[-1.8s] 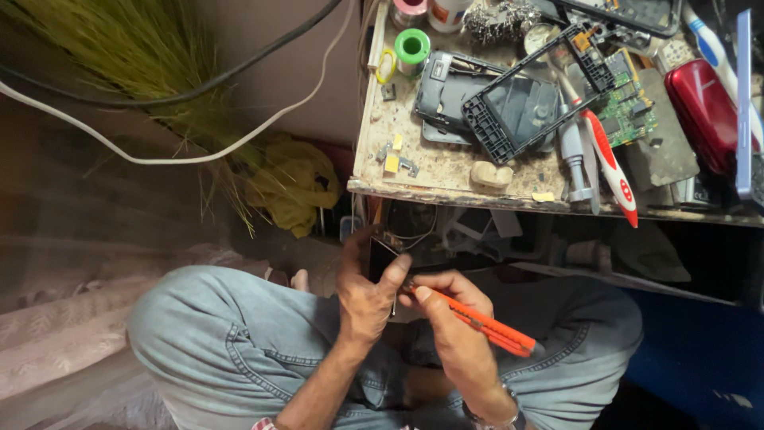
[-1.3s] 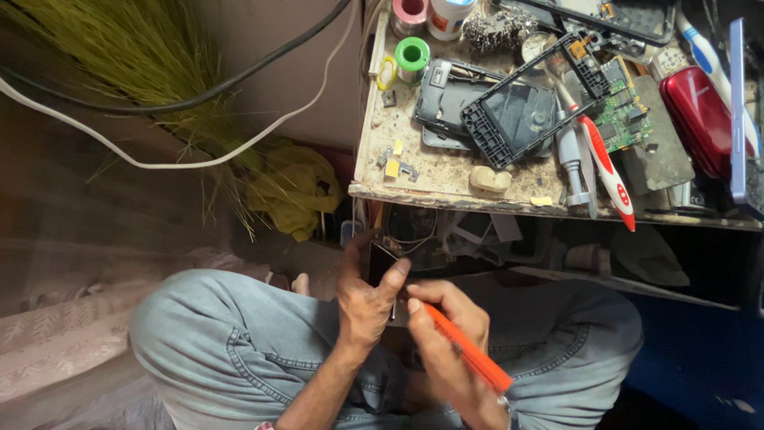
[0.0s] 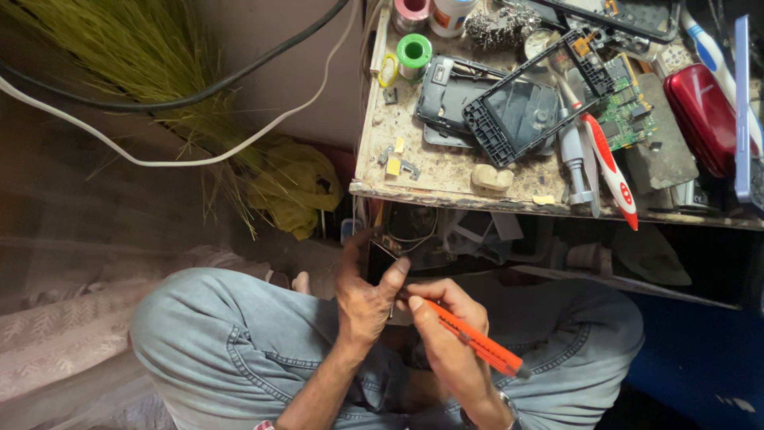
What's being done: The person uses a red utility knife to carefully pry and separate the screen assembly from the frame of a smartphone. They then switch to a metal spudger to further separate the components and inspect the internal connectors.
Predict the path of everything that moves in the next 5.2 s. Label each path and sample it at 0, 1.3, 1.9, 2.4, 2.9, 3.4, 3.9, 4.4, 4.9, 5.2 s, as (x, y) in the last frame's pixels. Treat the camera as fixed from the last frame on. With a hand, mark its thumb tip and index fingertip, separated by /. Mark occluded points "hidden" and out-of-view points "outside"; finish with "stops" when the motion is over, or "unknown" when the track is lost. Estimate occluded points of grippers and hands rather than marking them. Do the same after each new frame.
orange-red utility knife: (467, 334) (469, 336) (459, 345) (466, 340) (448, 357) (446, 354) (457, 346) (443, 357) (436, 360) (434, 363)
right hand: (412, 298)/(406, 289) (415, 301)/(408, 291) (410, 306)/(408, 294) (413, 305)/(405, 293) (408, 311)/(410, 296) (405, 307)/(407, 294) (408, 309)/(404, 295) (403, 310)/(406, 295) stops

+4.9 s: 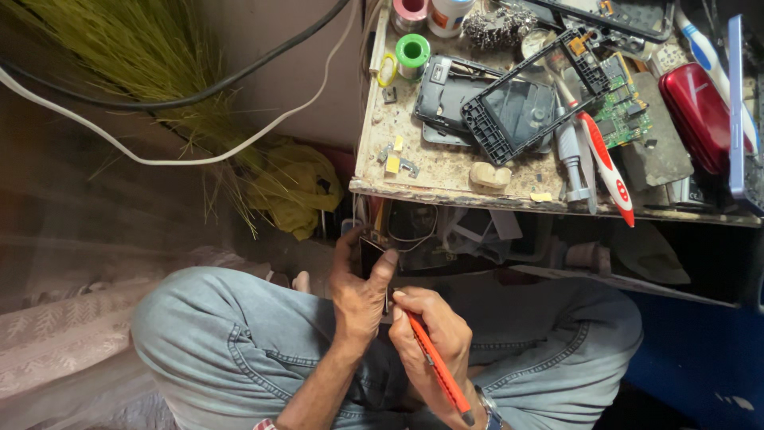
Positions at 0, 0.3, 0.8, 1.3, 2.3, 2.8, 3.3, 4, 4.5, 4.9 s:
orange-red utility knife: (433, 357) (431, 359) (436, 358) (429, 361) (457, 343) (455, 343) (437, 357) (445, 355) (437, 359) (432, 361)

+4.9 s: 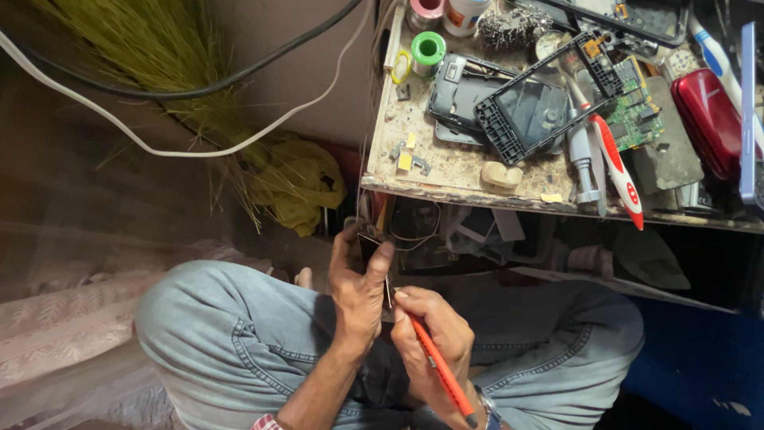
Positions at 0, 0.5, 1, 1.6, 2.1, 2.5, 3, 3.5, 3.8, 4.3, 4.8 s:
orange-red utility knife: (436, 361) (450, 350) (463, 342) (449, 359) (462, 345) (459, 347) (451, 354) (433, 367) (456, 351) (427, 369) (449, 362)

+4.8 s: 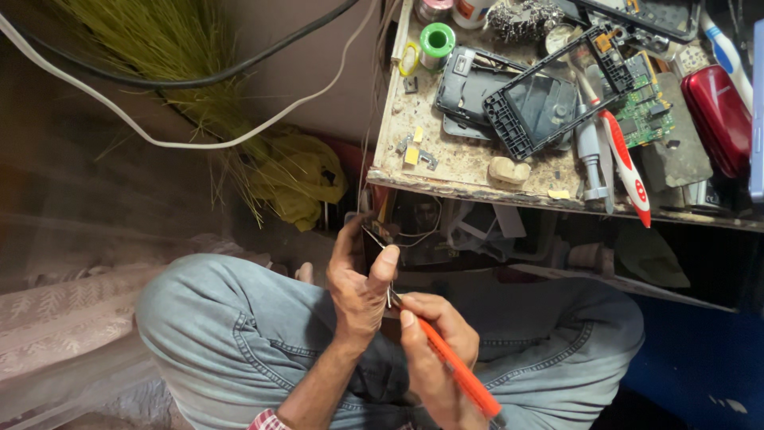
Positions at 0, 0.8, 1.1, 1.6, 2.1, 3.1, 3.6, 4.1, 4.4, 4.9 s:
orange-red utility knife: (451, 361) (436, 365) (448, 361) (431, 379) (430, 375) (498, 339) (485, 317) (470, 296) (474, 300) (481, 305)
phone screen assembly: (377, 258) (375, 259) (377, 257) (380, 268) (379, 266) (385, 263) (402, 270) (411, 285) (414, 273) (416, 263)
left hand: (393, 251)/(372, 217) (392, 248)/(371, 218) (392, 252)/(371, 217) (381, 253)/(373, 220) (388, 250)/(377, 222) (402, 256)/(378, 223) (357, 243)/(367, 210) (383, 280)/(407, 209) (423, 311)/(414, 217) (403, 274)/(402, 260)
right hand: (407, 317)/(404, 303) (401, 314)/(404, 304) (404, 318)/(402, 302) (399, 327)/(397, 321) (392, 343)/(398, 317) (471, 288)/(448, 288) (430, 288)/(414, 287) (432, 291)/(408, 305) (430, 295)/(416, 287) (436, 282)/(418, 280)

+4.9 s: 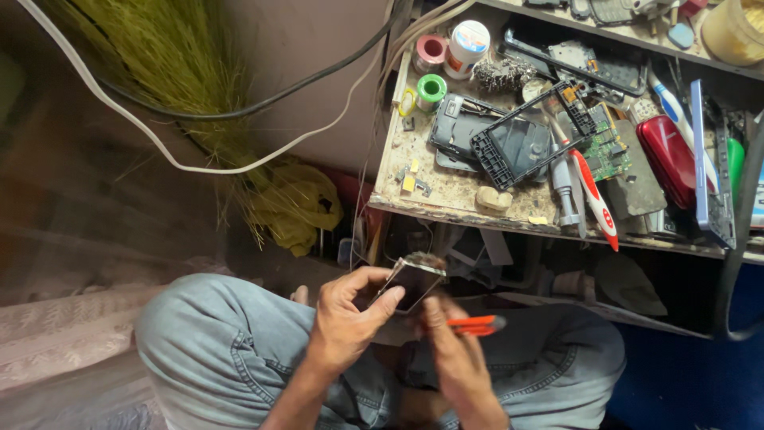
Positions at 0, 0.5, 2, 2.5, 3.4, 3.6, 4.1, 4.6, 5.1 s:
orange-red utility knife: (470, 325) (476, 319) (479, 344) (470, 350) (521, 341) (513, 329) (497, 336) (494, 340) (480, 362)
phone screen assembly: (411, 284) (395, 315) (401, 290) (404, 296) (384, 295) (388, 298) (390, 301) (391, 300) (385, 299)
left hand: (400, 293)/(399, 280) (398, 311)/(399, 286) (414, 331)/(370, 244) (418, 338)/(385, 256) (382, 279)/(381, 241) (391, 286)/(383, 237) (397, 290)/(386, 237) (398, 292)/(384, 237) (405, 303)/(374, 234)
right hand: (429, 303)/(412, 302) (437, 315)/(432, 310) (432, 332)/(429, 315) (432, 326)/(429, 326) (529, 311)/(472, 306) (525, 304)/(456, 303) (440, 298)/(433, 278) (438, 297)/(431, 278) (427, 304)/(424, 289)

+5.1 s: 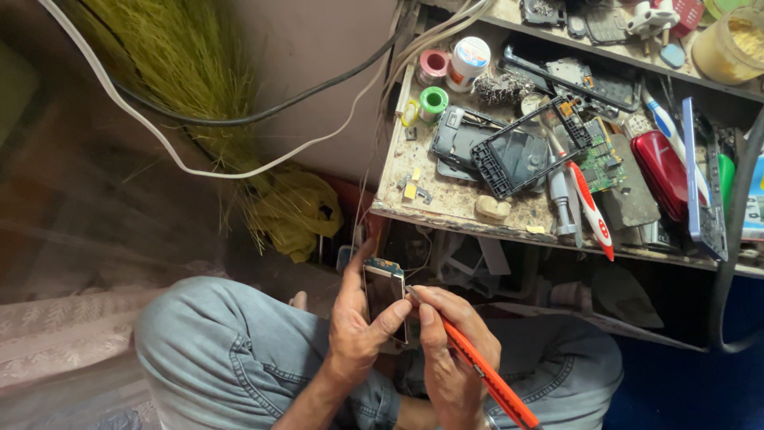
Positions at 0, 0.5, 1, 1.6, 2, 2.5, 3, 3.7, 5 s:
orange-red utility knife: (477, 363) (474, 362) (468, 360) (455, 367) (463, 365) (468, 365) (468, 364) stops

